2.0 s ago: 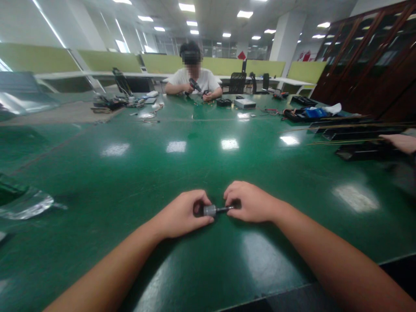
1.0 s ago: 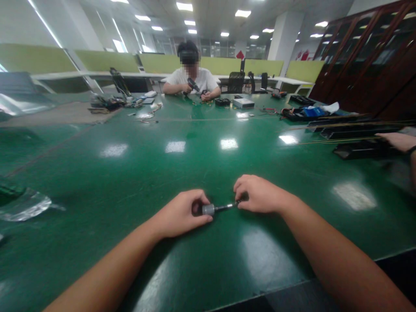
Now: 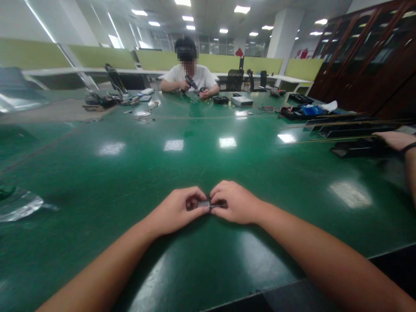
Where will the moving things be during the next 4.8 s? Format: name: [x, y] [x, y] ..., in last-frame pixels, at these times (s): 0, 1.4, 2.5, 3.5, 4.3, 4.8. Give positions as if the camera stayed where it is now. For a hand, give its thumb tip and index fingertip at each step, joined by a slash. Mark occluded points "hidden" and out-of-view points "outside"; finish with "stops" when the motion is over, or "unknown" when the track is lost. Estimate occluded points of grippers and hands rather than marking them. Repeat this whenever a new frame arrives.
right hand: [212, 213]/[211, 209] [218, 213]/[217, 210] [225, 210]/[224, 209] [230, 205]/[228, 204] [209, 212]/[208, 209] [210, 213]/[208, 210]

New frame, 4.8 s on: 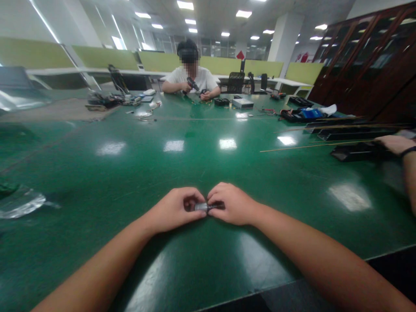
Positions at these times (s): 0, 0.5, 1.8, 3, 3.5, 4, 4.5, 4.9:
right hand: [210, 212]/[208, 210] [210, 213]/[208, 210] [218, 212]/[216, 210] [230, 209]/[228, 207] [209, 212]/[206, 210] [215, 215]/[212, 208] stops

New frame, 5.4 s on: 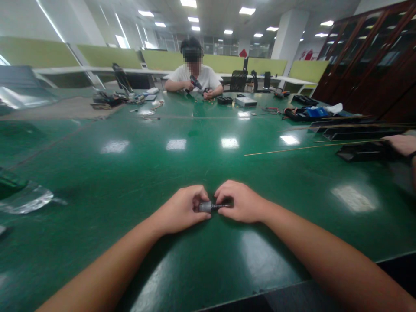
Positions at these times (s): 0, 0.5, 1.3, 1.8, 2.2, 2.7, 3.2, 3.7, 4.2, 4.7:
left hand: [208, 216]/[206, 206] [208, 215]/[206, 205] [208, 216]/[207, 206] [207, 216]/[205, 206] [207, 216]/[205, 206] [215, 206]/[212, 208] [215, 209]/[213, 205] stops
right hand: [221, 211]/[219, 207] [224, 211]/[222, 208] [229, 209]/[227, 208] [234, 209]/[230, 207] [234, 208]/[231, 207] [218, 210]/[215, 206] [220, 208]/[216, 204] [220, 209]/[217, 207] stops

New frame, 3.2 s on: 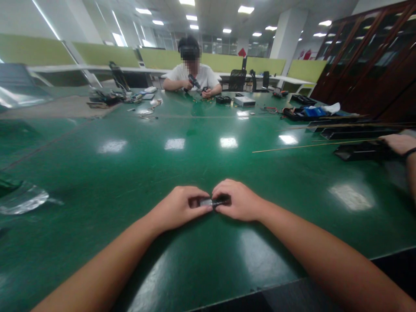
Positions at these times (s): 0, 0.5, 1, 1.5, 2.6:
right hand: [218, 208]/[214, 203] [218, 209]/[215, 207] [218, 210]/[216, 207] [220, 210]/[217, 208] [226, 208]/[226, 205]

